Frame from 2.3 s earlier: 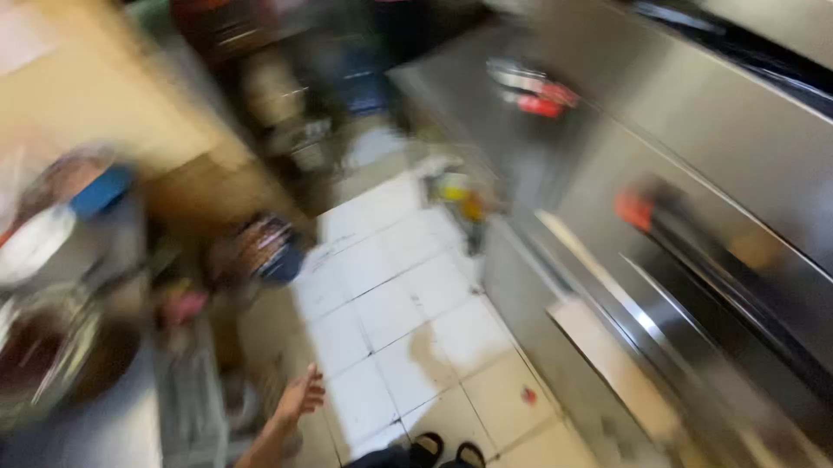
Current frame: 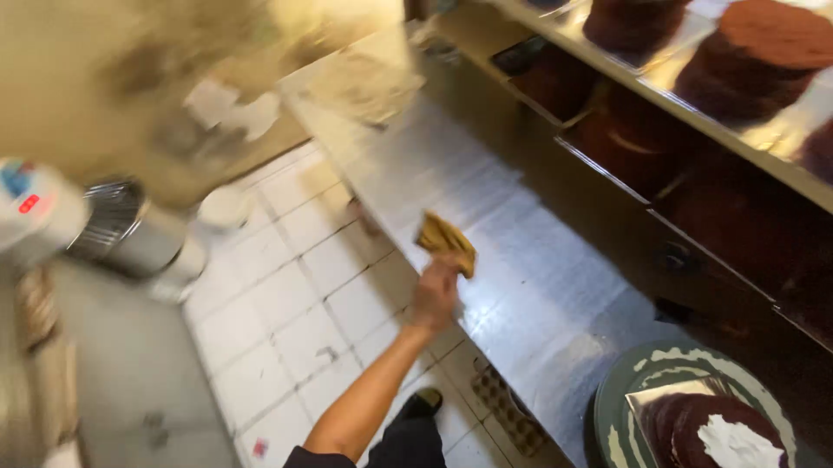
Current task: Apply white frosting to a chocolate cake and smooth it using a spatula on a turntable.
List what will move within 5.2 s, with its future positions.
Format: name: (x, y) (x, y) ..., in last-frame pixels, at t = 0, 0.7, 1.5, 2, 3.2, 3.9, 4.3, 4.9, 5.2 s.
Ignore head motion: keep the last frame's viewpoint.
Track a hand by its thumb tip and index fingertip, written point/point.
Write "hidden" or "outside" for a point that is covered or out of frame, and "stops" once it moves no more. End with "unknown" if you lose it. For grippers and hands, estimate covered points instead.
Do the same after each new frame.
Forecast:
yellow-brown cloth: (446, 242) (506, 289) (533, 285) stops
worn green cake turntable: (696, 423) (696, 423) (696, 423) (702, 421) (683, 398) (685, 404) (675, 401) (690, 408) (696, 407)
chocolate cake with white frosting on square board: (722, 439) (722, 439) (722, 439) (725, 420) (710, 402) (708, 404) (700, 396) (716, 406) (721, 405)
left hand: (460, 272)/(465, 269) (502, 318)/(514, 305) (595, 379)/(575, 341) (634, 337)/(640, 336) (593, 379)/(564, 339) (593, 415)/(568, 384) (574, 392)/(551, 364) (587, 396)/(565, 367) (590, 402)/(567, 373)

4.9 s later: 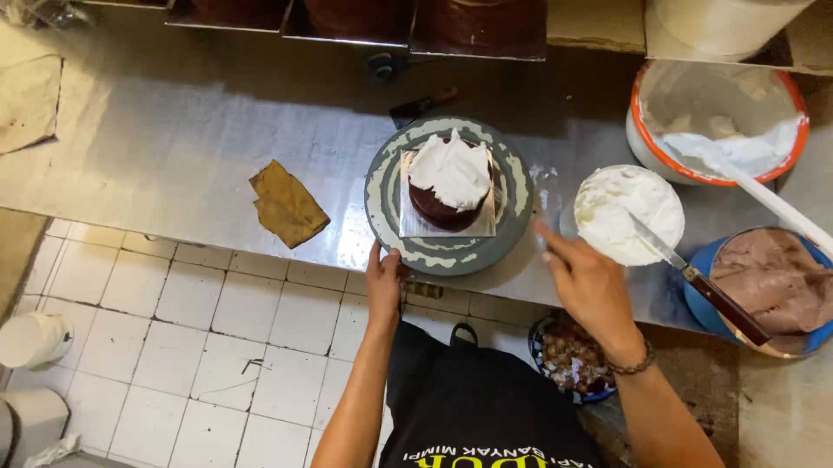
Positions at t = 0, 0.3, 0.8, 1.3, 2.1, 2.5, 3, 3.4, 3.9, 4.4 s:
black-handled icing spatula: (518, 214) (507, 223) (506, 230) (519, 214) (505, 230) (514, 220) (512, 226) (509, 232) (518, 220) (513, 231)
left hand: (397, 249)/(379, 239) (399, 252)/(383, 243) (408, 257)/(389, 246) (409, 253)/(391, 244) (411, 256)/(403, 253) (394, 242)/(383, 236) (392, 244)/(384, 240) (410, 260)/(408, 257) (402, 255)/(395, 251) (395, 244)/(385, 238)
right hand: (544, 257)/(533, 233) (544, 259)/(519, 236) (541, 264)/(524, 240) (545, 260)/(535, 235) (541, 266)/(524, 242) (549, 259)/(536, 230) (553, 268)/(526, 240) (546, 274)/(527, 250) (552, 271)/(538, 246) (551, 274)/(537, 245)

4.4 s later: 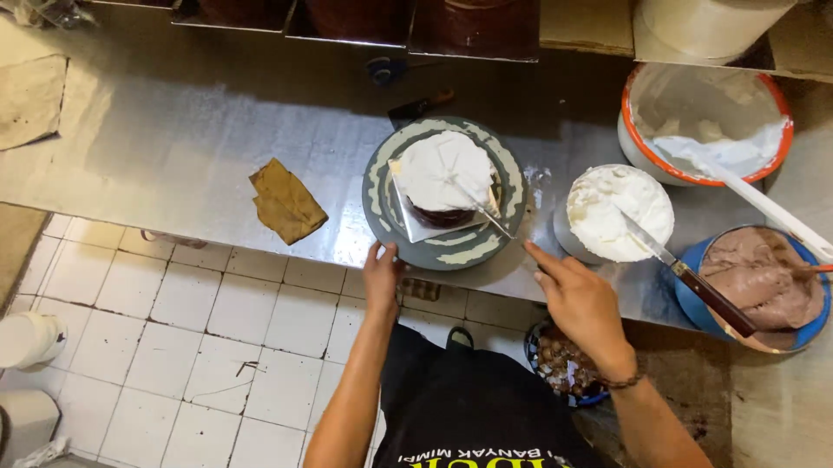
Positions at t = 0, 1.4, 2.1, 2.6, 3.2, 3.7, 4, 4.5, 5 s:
worn green cake turntable: (444, 194) (450, 204) (460, 206) (464, 206) (464, 202) (466, 204) (468, 204) (471, 204) (464, 207)
chocolate cake with white frosting on square board: (444, 179) (450, 191) (464, 192) (470, 196) (471, 189) (471, 193) (475, 192) (478, 191) (469, 196)
black-handled icing spatula: (506, 230) (505, 236) (496, 246) (493, 249) (494, 248) (490, 248) (488, 250) (488, 249) (589, 291)
left hand: (391, 244)/(381, 240) (431, 278)/(438, 280) (432, 278)/(441, 285) (410, 249)/(423, 255) (407, 247)/(415, 256) (443, 305)/(450, 310) (444, 294)/(452, 295) (445, 302)/(453, 302) (389, 239)/(395, 229)
right hand: (543, 271)/(530, 243) (531, 289)/(524, 253) (509, 300)/(509, 265) (503, 302)/(504, 266) (499, 305)/(504, 268) (494, 305)/(499, 267) (492, 306)/(498, 268) (488, 303)/(495, 267) (565, 314)/(587, 293)

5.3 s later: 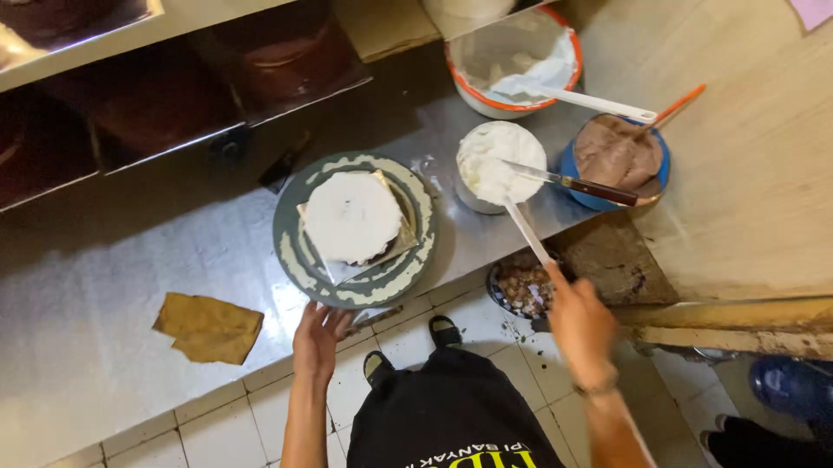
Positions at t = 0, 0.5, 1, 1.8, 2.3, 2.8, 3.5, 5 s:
worn green cake turntable: (354, 230) (344, 238) (359, 237) (376, 223) (369, 216) (362, 219) stops
chocolate cake with white frosting on square board: (353, 220) (340, 230) (358, 227) (379, 211) (377, 211) (368, 217) (361, 203) (362, 207)
black-handled icing spatula: (536, 244) (557, 189) (557, 214) (304, 230) (297, 215) (279, 212) (295, 220) (586, 164)
left hand: (322, 304)/(323, 290) (405, 319)/(407, 301) (390, 307)/(386, 302) (377, 299)/(380, 283) (379, 295)/(384, 281) (365, 298)/(369, 283) (348, 294)/(348, 286) (333, 294)/(339, 282)
right hand: (555, 292)/(552, 263) (565, 190)/(564, 192) (570, 219)/(565, 215) (315, 217)/(318, 203) (311, 204)/(311, 195) (289, 198)/(296, 193) (301, 216)/(307, 208) (591, 165)/(591, 162)

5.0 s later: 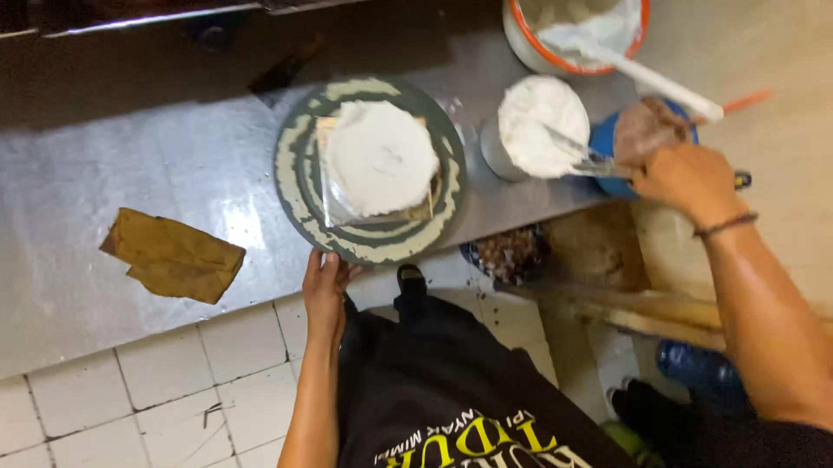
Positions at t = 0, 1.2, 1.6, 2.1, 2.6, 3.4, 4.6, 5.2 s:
chocolate cake with white frosting on square board: (379, 160) (388, 151) (390, 160) (394, 162) (381, 162) (382, 160) (392, 150) (389, 146)
black-handled icing spatula: (631, 172) (346, 136) (329, 141) (316, 136) (338, 167) (561, 173) (424, 151) (351, 162)
left hand: (333, 257)/(337, 242) (369, 253)/(364, 231) (365, 254)/(359, 237) (375, 255)/(378, 237) (369, 256)/(367, 236) (329, 251)/(321, 233) (331, 243)/(331, 223) (363, 247)/(359, 225)
right hand: (639, 175)/(635, 170) (340, 145)/(328, 130) (343, 136)/(335, 127) (326, 138)/(329, 125) (344, 155)/(351, 149) (568, 178)/(560, 172) (475, 130)/(449, 122) (376, 154)/(352, 145)

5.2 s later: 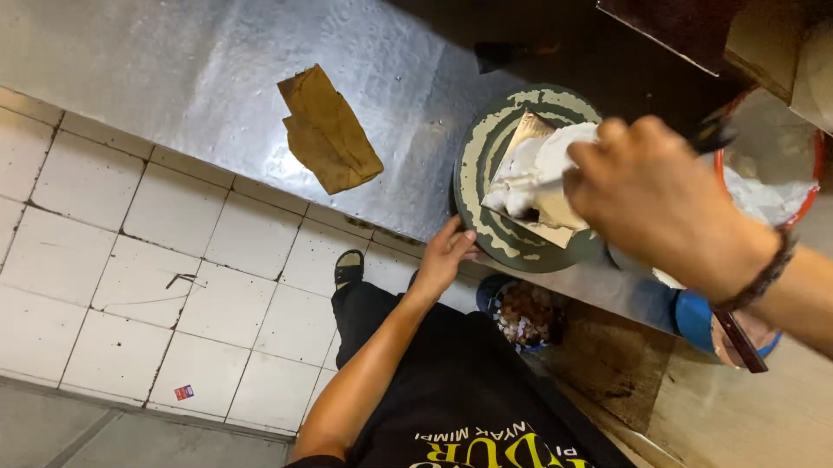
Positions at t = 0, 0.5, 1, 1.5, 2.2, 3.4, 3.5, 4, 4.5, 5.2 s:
chocolate cake with white frosting on square board: (553, 175) (551, 181) (551, 185) (553, 191) (548, 189) (545, 201) (543, 199) (542, 197) (550, 188) (523, 184)
black-handled icing spatula: (586, 175) (582, 181) (588, 193) (595, 189) (594, 190) (601, 145) (586, 174) (583, 183) (582, 207) (689, 288)
left hand: (470, 237)/(470, 217) (482, 250)/(484, 235) (475, 241)/(479, 225) (469, 235)/(471, 218) (484, 215)/(480, 218) (506, 259)/(503, 256) (505, 257)/(502, 254) (493, 250)/(487, 239) (479, 229)/(468, 207) (423, 182)/(432, 177)
right hand: (618, 185)/(600, 165) (601, 180)/(616, 179) (604, 198)/(615, 198) (609, 198)/(614, 195) (600, 196)/(608, 192) (607, 163)/(590, 147) (603, 180)/(615, 173) (594, 190)/(595, 175) (596, 203)/(609, 202) (662, 333)/(684, 310)

